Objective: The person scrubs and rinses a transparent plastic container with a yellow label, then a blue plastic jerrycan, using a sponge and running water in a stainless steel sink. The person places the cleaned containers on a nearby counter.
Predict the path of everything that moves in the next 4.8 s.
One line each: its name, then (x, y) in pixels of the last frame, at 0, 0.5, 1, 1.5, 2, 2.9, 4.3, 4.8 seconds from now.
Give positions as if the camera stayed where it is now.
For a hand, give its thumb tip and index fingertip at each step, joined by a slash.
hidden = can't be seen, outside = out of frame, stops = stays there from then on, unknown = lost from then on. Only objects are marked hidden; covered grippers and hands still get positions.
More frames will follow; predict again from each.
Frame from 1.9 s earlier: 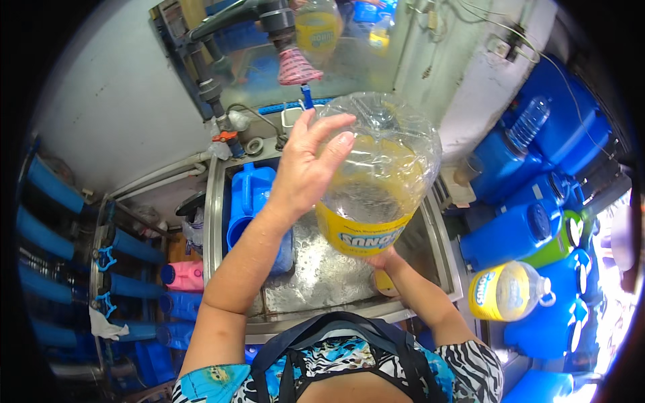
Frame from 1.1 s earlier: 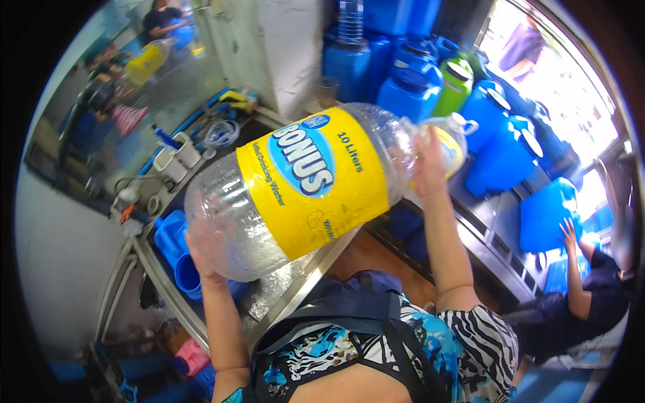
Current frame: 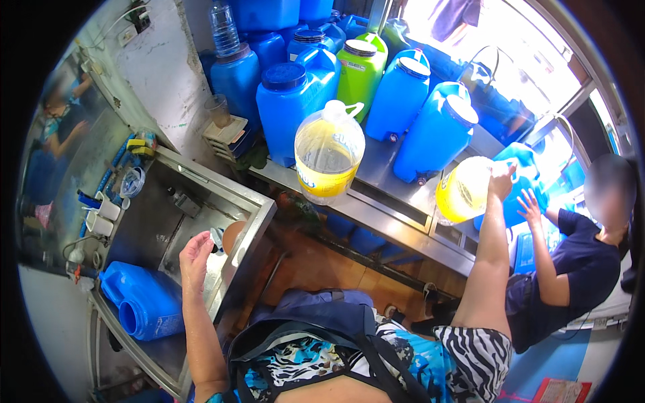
clear plastic bottle with yellow label: (467, 189) (477, 191) (498, 217) stops
clear plastic bottle with yellow label: (329, 156) (329, 156) (326, 152) (173, 149) (168, 287) (194, 305) stops
white bottle cap: (335, 110) (335, 110) (337, 108) (141, 62) (138, 279) (167, 308) stops
left hand: (210, 242)/(210, 234) (218, 247)/(213, 238) (171, 285)/(165, 277) (135, 309)/(130, 302) (120, 297)/(116, 291) (104, 256)/(97, 256) (84, 266)/(87, 281) (120, 197)/(114, 193)
right hand: (494, 165)/(513, 161) (455, 169)/(476, 162) (333, 112)/(349, 96) (194, 81)/(194, 18) (152, 286)/(137, 266) (132, 205)/(143, 210) (121, 258)/(121, 256) (208, 243)/(207, 243)

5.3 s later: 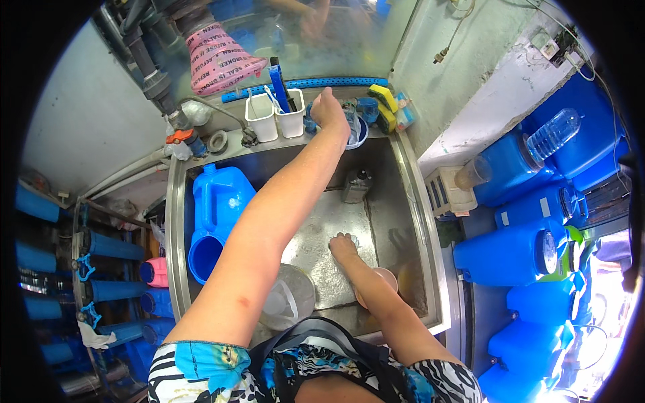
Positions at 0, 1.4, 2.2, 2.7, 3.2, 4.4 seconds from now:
clear plastic bottle with yellow label: (288, 296) (299, 258) (283, 241) (302, 257) (305, 249) (302, 241)
white bottle cap: (342, 237) (460, 378) hidden hidden hidden hidden
white bottle cap: hidden (279, 250) (262, 225) (292, 246) (300, 234) (290, 234)
left hand: (333, 86)/(340, 91) (268, 233)/(266, 236) (247, 228)/(249, 228) (311, 273)/(272, 243) (313, 248)/(296, 221) (308, 248)/(291, 222)
right hand: (335, 246)/(335, 246) (459, 367)/(464, 368) (556, 354)/(559, 367) (420, 327)/(419, 324) (366, 303)/(367, 302) (322, 220)/(320, 211)

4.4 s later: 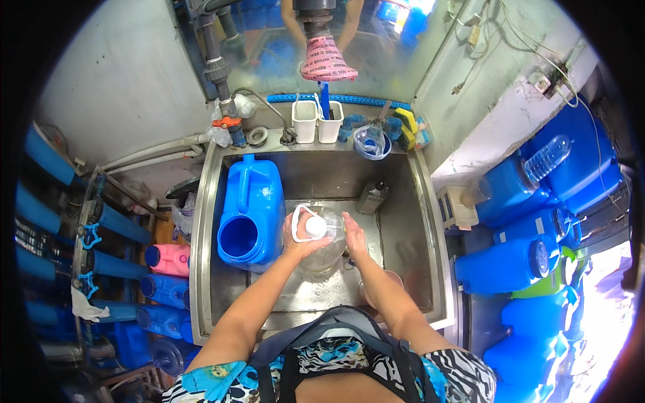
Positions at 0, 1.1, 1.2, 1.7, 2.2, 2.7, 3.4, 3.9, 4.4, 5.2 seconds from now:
clear plastic bottle with yellow label: (319, 240) (329, 233) (329, 232) (340, 231) (336, 226) (333, 229) (326, 225) (336, 229) stops
yellow and green sponge: hidden (341, 217) (340, 217) (327, 193) (354, 194) hidden hidden hidden hidden hidden
white bottle cap: (315, 227) (276, 212) (274, 214) (300, 205) (301, 197) (291, 209) (285, 200) (290, 204) (292, 212) (279, 204)
left hand: (329, 242)/(317, 217) (296, 224)/(282, 200) (291, 224)/(279, 201) (315, 221)/(291, 190) (321, 214)/(300, 193) (316, 217)/(286, 197) (309, 210)/(286, 195) (317, 212)/(289, 194) (315, 224)/(294, 193) (305, 212)/(290, 193)
right hand: (344, 219)/(341, 212) (343, 223)/(341, 210) (342, 225)/(342, 213) (329, 210)/(325, 193) (355, 207)/(354, 194) (378, 223)/(374, 215) (366, 220)/(365, 208) (381, 237)/(380, 232) (368, 213)/(364, 203) (378, 229)/(378, 222)

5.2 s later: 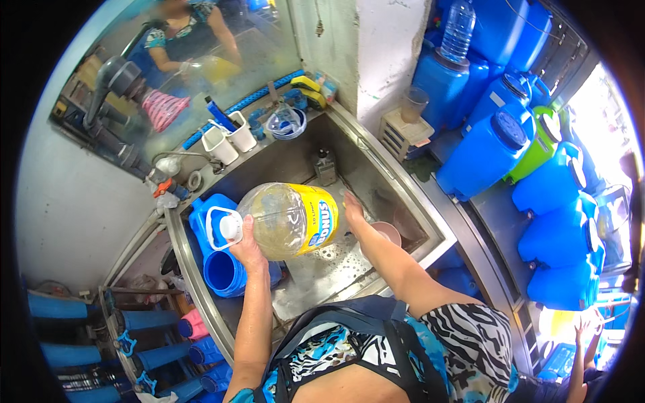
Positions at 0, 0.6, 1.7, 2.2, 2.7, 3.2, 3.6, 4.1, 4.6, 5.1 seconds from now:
clear plastic bottle with yellow label: (289, 221) (284, 218) (285, 221) (289, 217) (285, 221) (285, 221) (292, 212) (305, 208) (253, 211) (252, 238)
yellow and green sponge: hidden hidden hidden (286, 186) (290, 185) (294, 183) (308, 176) (326, 167) (347, 165) hidden
white bottle cap: (231, 227) (234, 223) (242, 222) (253, 206) (241, 225) (250, 214) (256, 199) (275, 183) (163, 248) (160, 256)
left hand: (253, 220)/(237, 212) (257, 213)/(236, 206) (274, 225)/(245, 218) (280, 213)/(250, 201) (263, 218)/(243, 212) (284, 217)/(247, 198) (279, 203)/(250, 190) (298, 185)/(264, 176) (171, 227)/(171, 223) (171, 248)/(168, 240)
right hand: (341, 192)/(339, 186) (334, 189)/(331, 186) (348, 194)/(345, 191) (289, 187)/(280, 179) (336, 187)/(332, 186) (306, 183)/(293, 175) (348, 190)/(345, 189) (329, 170)/(320, 161) (340, 171)/(337, 159) (331, 195)/(313, 209)

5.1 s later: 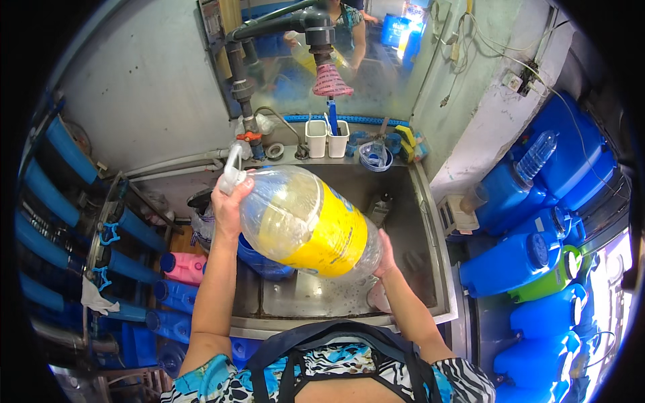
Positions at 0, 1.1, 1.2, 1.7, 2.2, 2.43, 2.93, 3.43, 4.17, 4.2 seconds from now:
clear plastic bottle with yellow label: (307, 224) (328, 252) (328, 252) (328, 254) (328, 253) (326, 252) (323, 256) (324, 253) stops
yellow and green sponge: hidden (354, 245) (359, 230) (334, 211) (349, 221) (339, 208) (337, 210) (334, 213) hidden hidden
white bottle cap: (231, 181) (329, 233) (332, 231) (333, 233) (334, 234) (330, 236) (328, 235) (325, 235) (313, 238) (306, 235)
left hand: (248, 182)/(246, 175) (341, 246)/(327, 224) (339, 246)/(326, 221) (333, 233)/(317, 212) (343, 252)/(332, 223) (336, 255)/(329, 221) (332, 242)/(305, 211) (332, 251)/(323, 215) (329, 255)/(318, 224) (327, 253)/(314, 222)
right hand: (381, 232)/(359, 234) (355, 245)/(360, 230) (353, 242)/(357, 224) (328, 225)/(328, 214) (348, 224)/(349, 213) (336, 220)/(336, 205) (319, 232)/(315, 216) (331, 217)/(339, 200) (352, 223)/(344, 222) (352, 224)/(346, 224)

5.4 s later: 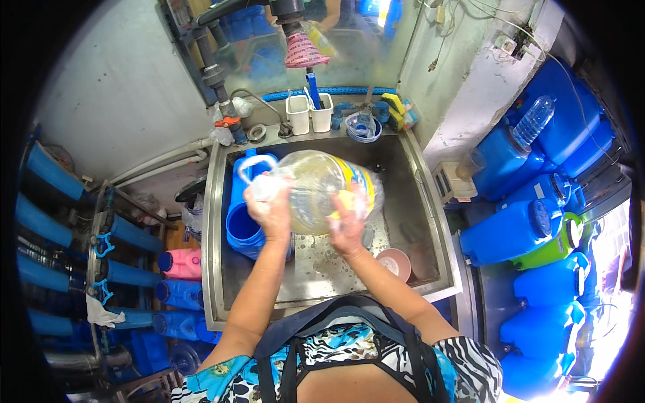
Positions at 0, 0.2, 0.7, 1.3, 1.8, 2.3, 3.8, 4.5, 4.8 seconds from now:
clear plastic bottle with yellow label: (321, 191) (305, 188) (308, 219) (323, 229) (311, 217) (311, 213) (317, 221) (324, 227) (324, 231)
yellow and green sponge: (343, 205) (398, 183) (383, 257) (384, 269) stops
white bottle cap: (264, 187) (208, 198) (266, 198) hidden hidden hidden (306, 171) (334, 152) (341, 138)
left hand: (285, 183)/(260, 178) (226, 186)/(226, 183) (286, 211)/(264, 190) (317, 213)/(316, 200) (241, 134)/(238, 122) (331, 219)/(309, 187) (333, 223)/(305, 193) (342, 203)/(327, 201) (336, 197)/(338, 199)
right hand: (335, 211)/(342, 190) (390, 177)/(391, 171) (370, 242)/(370, 257) (324, 212)/(333, 202) (306, 192)/(318, 188) (311, 188)/(316, 190) (303, 167)/(298, 166) (338, 147)/(337, 151) (345, 140)/(343, 142)

